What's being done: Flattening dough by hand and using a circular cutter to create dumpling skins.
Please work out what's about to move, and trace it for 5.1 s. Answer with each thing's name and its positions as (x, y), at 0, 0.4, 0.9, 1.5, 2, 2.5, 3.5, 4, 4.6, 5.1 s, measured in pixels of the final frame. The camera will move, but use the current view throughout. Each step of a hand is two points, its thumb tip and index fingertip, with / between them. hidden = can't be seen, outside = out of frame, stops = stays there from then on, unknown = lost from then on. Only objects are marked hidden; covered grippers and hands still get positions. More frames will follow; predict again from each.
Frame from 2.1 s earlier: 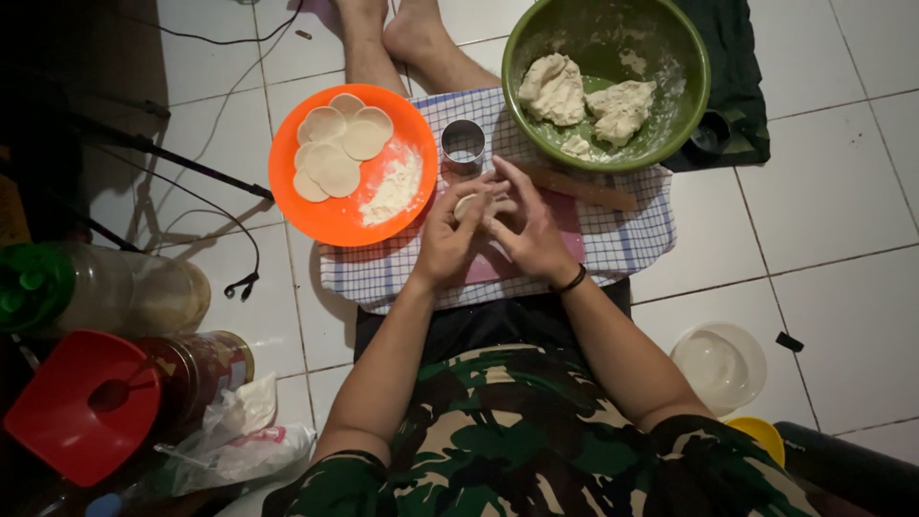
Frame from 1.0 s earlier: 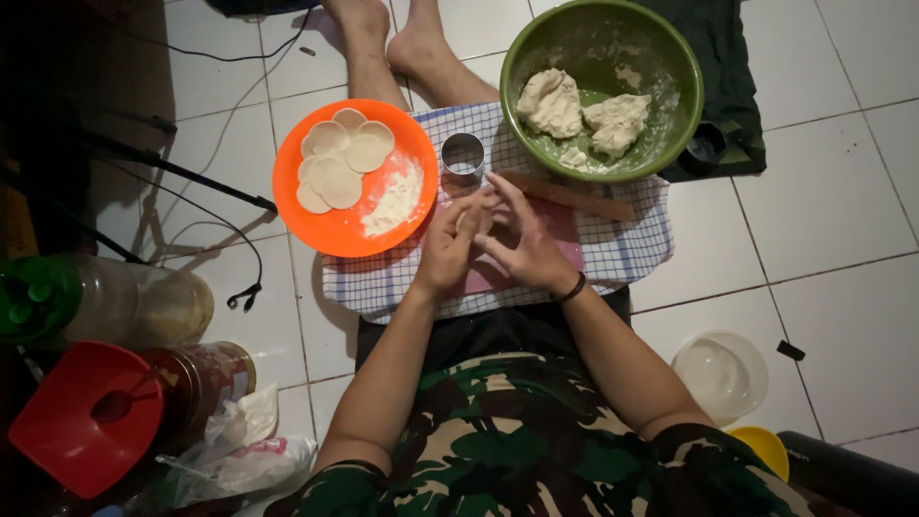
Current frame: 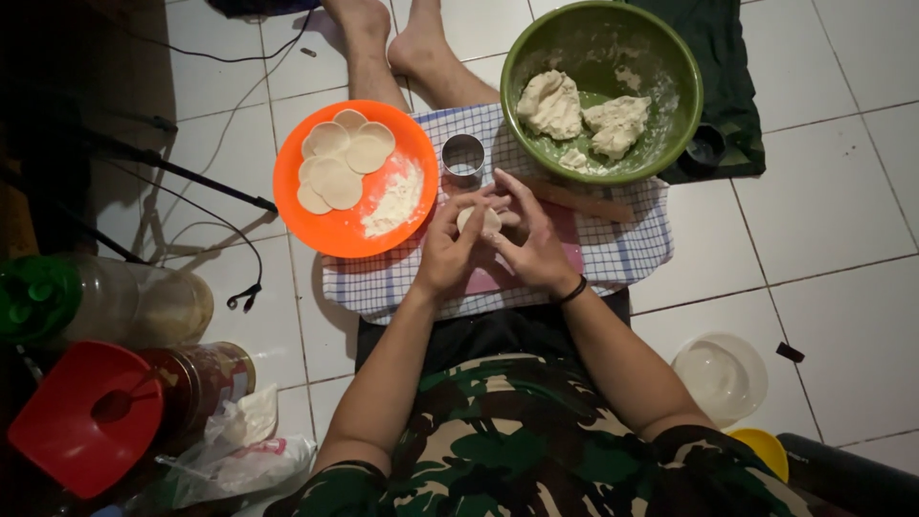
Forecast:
small round dough disc: (478, 221) (479, 221) (480, 208) (471, 215) (492, 213) (497, 209) (490, 207) (489, 217) (480, 211) (480, 216)
left hand: (486, 202)/(495, 190) (482, 204)/(498, 195) (475, 203)/(473, 175) (476, 197)/(480, 185) (484, 199)/(492, 183) (494, 207)/(500, 188) (470, 202)/(479, 184) (480, 209)/(479, 171) (476, 206)/(468, 185) (491, 212)/(491, 197)
right hand: (481, 235)/(494, 170) (473, 248)/(487, 175) (482, 227)/(506, 163) (471, 239)/(482, 172) (476, 234)/(492, 173) (489, 223)/(501, 168) (497, 215)/(519, 160) (479, 234)/(492, 172) (488, 220)/(514, 161) (484, 228)/(501, 168)

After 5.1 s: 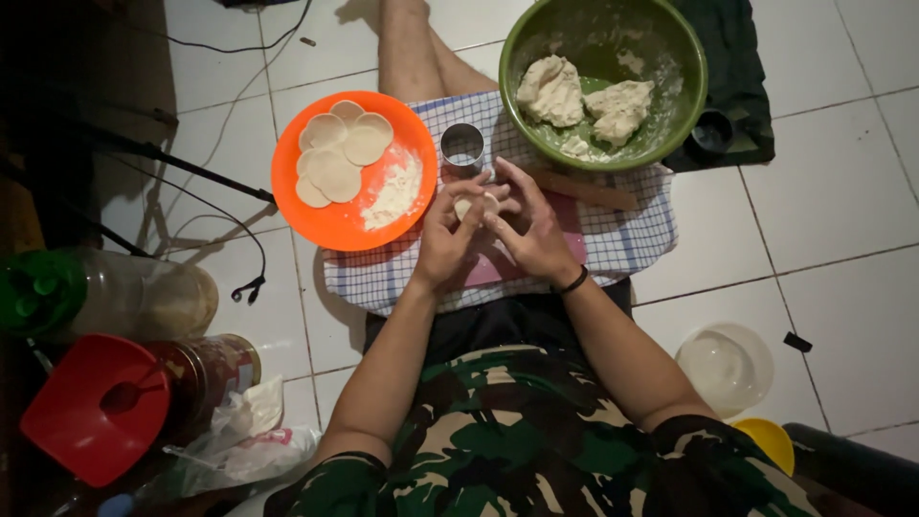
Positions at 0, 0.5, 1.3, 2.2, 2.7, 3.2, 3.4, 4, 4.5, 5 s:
left hand: (485, 204)/(486, 189) (478, 201)/(491, 177) (477, 199)/(483, 191) (477, 199)/(497, 189) (479, 197)/(490, 184) (472, 196)/(480, 180) (463, 193)/(480, 176) (473, 200)/(498, 192) stops

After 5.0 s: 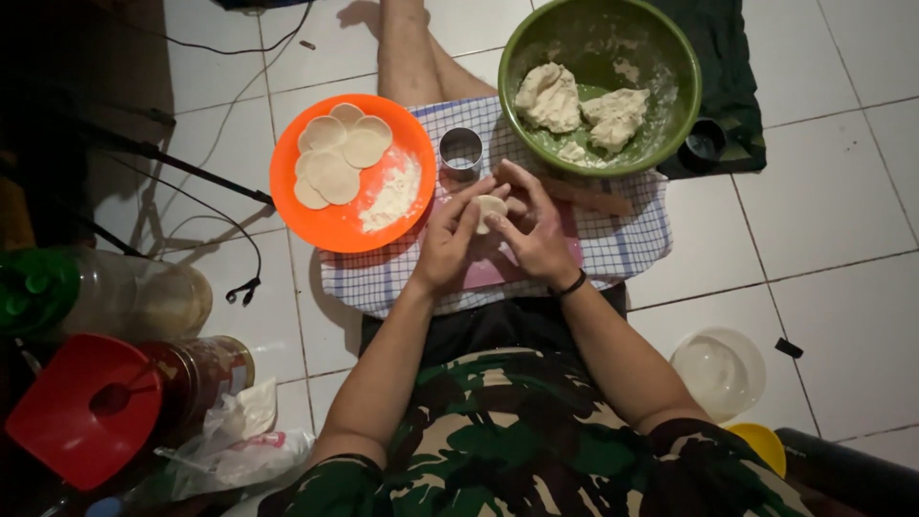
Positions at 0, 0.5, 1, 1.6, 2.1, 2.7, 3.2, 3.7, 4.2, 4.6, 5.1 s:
left hand: (479, 204)/(495, 177) (469, 199)/(478, 179) (481, 197)/(484, 183) (481, 198)/(478, 178) (483, 201)/(483, 195) (482, 201)/(482, 189) (484, 204)/(479, 189) (486, 205)/(475, 190) (494, 212)/(482, 190) (507, 226)/(491, 190) (493, 209)/(476, 178)
right hand: (481, 219)/(502, 162) (485, 214)/(495, 171) (491, 209)/(493, 194) (489, 209)/(494, 207) (510, 202)/(501, 190) (510, 196)/(498, 180) (504, 200)/(496, 178) (513, 196)/(499, 178) (508, 199)/(505, 173) (509, 206)/(507, 199) (502, 204)/(500, 191)

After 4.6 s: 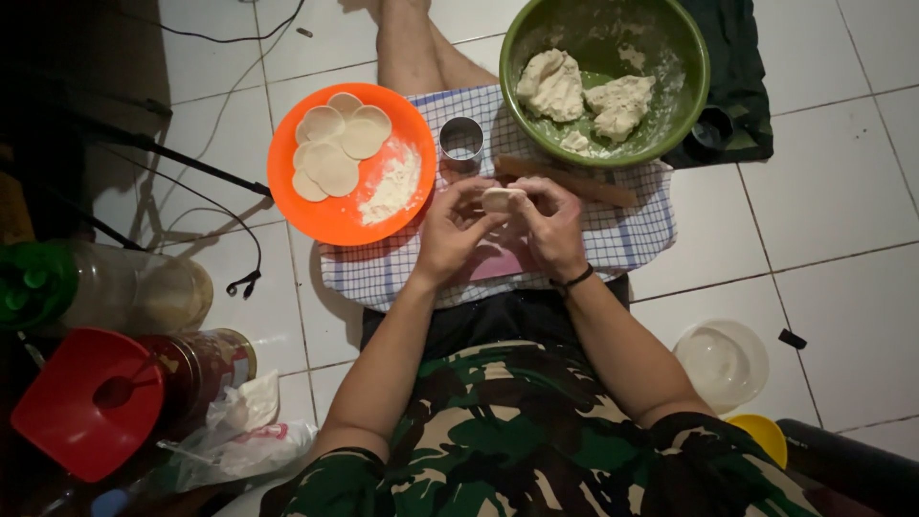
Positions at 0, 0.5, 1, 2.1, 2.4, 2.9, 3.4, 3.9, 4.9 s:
small round dough disc: (500, 200) (483, 191) (483, 194) (469, 191) stops
left hand: (506, 216)/(490, 180) (491, 198)/(474, 167) (486, 199)/(477, 185) (468, 189)/(465, 181) (466, 187)/(463, 182) (475, 195)/(474, 180) stops
right hand: (508, 196)/(507, 188) (501, 193)/(499, 180) (490, 199)/(490, 193) (523, 181)/(511, 199) (515, 187)/(510, 211) (682, 90)/(671, 107) (601, 70)/(616, 80) (602, 57)/(625, 77) (591, 70)/(616, 88)

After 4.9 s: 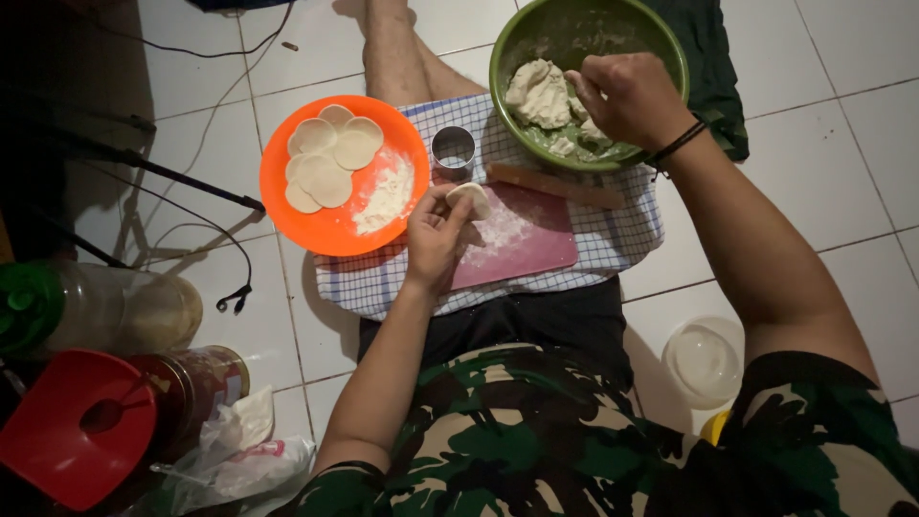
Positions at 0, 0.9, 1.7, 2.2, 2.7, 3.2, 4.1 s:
small round dough disc: (467, 200) (468, 200) (469, 201) (470, 201) (473, 202) (478, 207) (417, 199)
left hand: (465, 203)/(463, 190) (465, 203)/(465, 190) (467, 203)/(466, 189) (467, 203)/(467, 188) (467, 198)/(464, 187) (483, 206)/(475, 191) (410, 193)/(420, 183)
right hand: (575, 77)/(600, 93) (580, 82)/(590, 82) (619, 85)/(584, 104) (581, 86)/(598, 92) (512, 175)/(505, 149) (483, 214)/(480, 196) (476, 202)/(474, 194)

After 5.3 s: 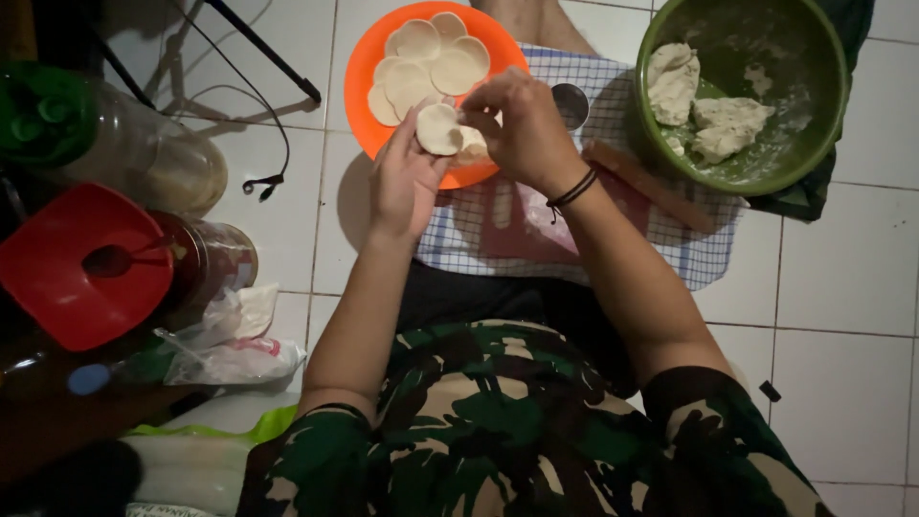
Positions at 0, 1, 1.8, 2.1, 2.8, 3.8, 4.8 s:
small round dough disc: (438, 129) (430, 119) (426, 128) (421, 123) (439, 134) (448, 134) (566, 187)
left hand: (406, 119)/(436, 100) (432, 114)/(426, 89) (408, 107)/(410, 89) (401, 112)/(391, 77) (409, 114)/(420, 83) (424, 122)/(420, 85) (562, 177)/(568, 174)
right hand: (469, 119)/(467, 113) (476, 114)/(485, 112) (472, 115)/(467, 113) (478, 149)/(477, 153) (444, 109)/(439, 100) (455, 149)/(450, 125) (548, 198)/(567, 179)

